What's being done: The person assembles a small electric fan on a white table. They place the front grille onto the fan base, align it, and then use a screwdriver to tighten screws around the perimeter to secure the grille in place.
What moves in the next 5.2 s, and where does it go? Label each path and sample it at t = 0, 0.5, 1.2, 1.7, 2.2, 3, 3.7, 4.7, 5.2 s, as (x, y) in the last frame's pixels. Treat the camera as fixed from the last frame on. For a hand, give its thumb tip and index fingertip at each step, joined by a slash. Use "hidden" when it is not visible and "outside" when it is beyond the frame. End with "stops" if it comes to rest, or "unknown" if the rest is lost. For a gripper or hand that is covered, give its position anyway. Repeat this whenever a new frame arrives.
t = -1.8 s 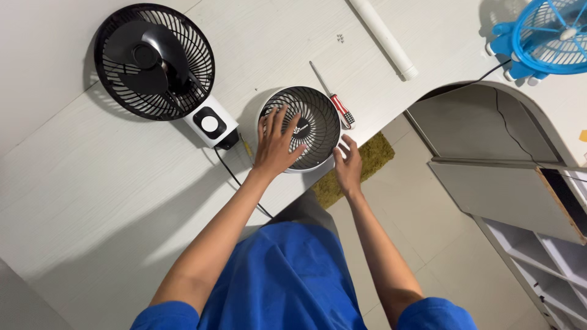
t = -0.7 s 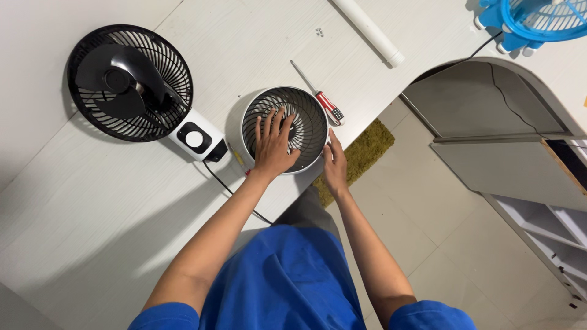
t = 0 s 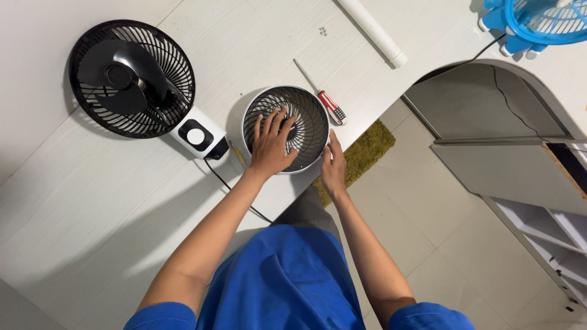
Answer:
small yellow screwdriver: (239, 156) (239, 156) (239, 156) (239, 156) (237, 165) (264, 153) (296, 99) (291, 91) (292, 130)
tiny metal screw: (241, 93) (241, 93) (241, 93) (241, 93) (241, 93) (241, 93) hidden (263, 95) (274, 123)
left hand: (295, 150)/(295, 116) (294, 148)/(295, 115) (301, 174)/(303, 129) (249, 173)/(244, 166) (252, 170)/(238, 165) (269, 169)/(264, 167) (250, 93)/(251, 87) (261, 94)/(261, 94) (268, 122)/(273, 119)
right hand: (328, 147)/(333, 128) (329, 146)/(332, 129) (327, 146)/(330, 128) (324, 155)/(338, 137) (313, 170)/(321, 152) (272, 162)/(270, 164) (304, 110)/(305, 106) (300, 102)/(301, 99) (302, 138)/(301, 135)

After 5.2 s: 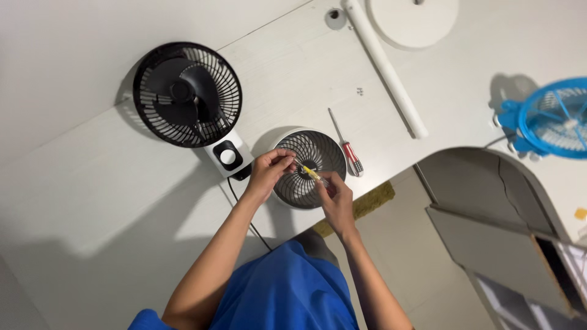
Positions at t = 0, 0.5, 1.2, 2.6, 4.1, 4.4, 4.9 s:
small yellow screwdriver: (312, 173) (306, 215) (323, 236) (319, 228) (316, 219) stops
tiny metal screw: (295, 159) (299, 197) (318, 216) hidden hidden hidden hidden
left hand: (290, 158)/(294, 156) (296, 193)/(301, 191) (314, 212)/(315, 210) (309, 219)/(307, 217) (299, 220)/(299, 188) stops
right hand: (318, 182)/(318, 178) (310, 225)/(310, 222) (323, 244)/(328, 244) (318, 233)/(324, 235) (319, 224)/(323, 222) (318, 220)/(323, 221) (322, 224)/(335, 211)

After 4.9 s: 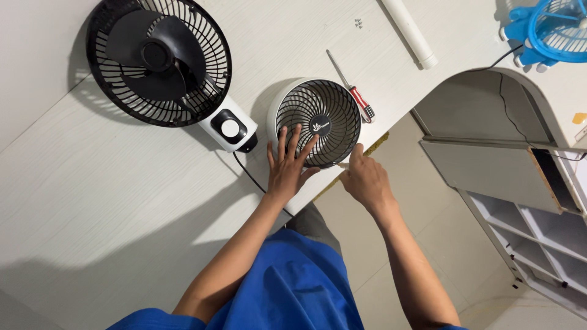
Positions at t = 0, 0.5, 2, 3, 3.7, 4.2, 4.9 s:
left hand: (319, 171)/(317, 136) (318, 171)/(318, 137) (330, 168)/(331, 148) stops
right hand: (346, 170)/(358, 154) (342, 163)/(357, 162) (349, 170)/(351, 164) (339, 165)/(350, 165) (334, 167)/(349, 164) (348, 168)/(350, 162) (341, 173)/(351, 163)

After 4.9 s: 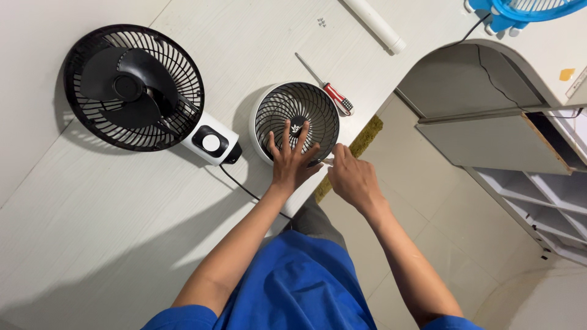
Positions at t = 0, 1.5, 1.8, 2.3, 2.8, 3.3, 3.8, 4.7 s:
right hand: (331, 167)/(338, 156) (336, 160)/(332, 142) (327, 158)/(326, 142) (327, 156)/(326, 144) (328, 159)/(327, 150) (328, 159)/(327, 149) (332, 161)/(328, 149) (326, 159)/(328, 153)

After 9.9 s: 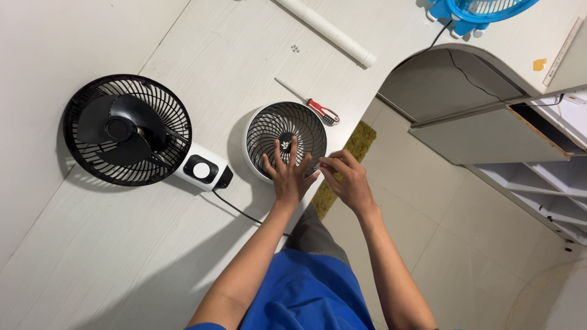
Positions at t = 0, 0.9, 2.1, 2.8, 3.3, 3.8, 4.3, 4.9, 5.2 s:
right hand: (321, 169)/(320, 159) (326, 170)/(322, 158) (325, 169)/(323, 160) (325, 171)/(321, 158) (325, 171)/(320, 160) (325, 171)/(321, 159) (323, 170)/(322, 159) (319, 168)/(332, 165) (320, 170)/(328, 166)

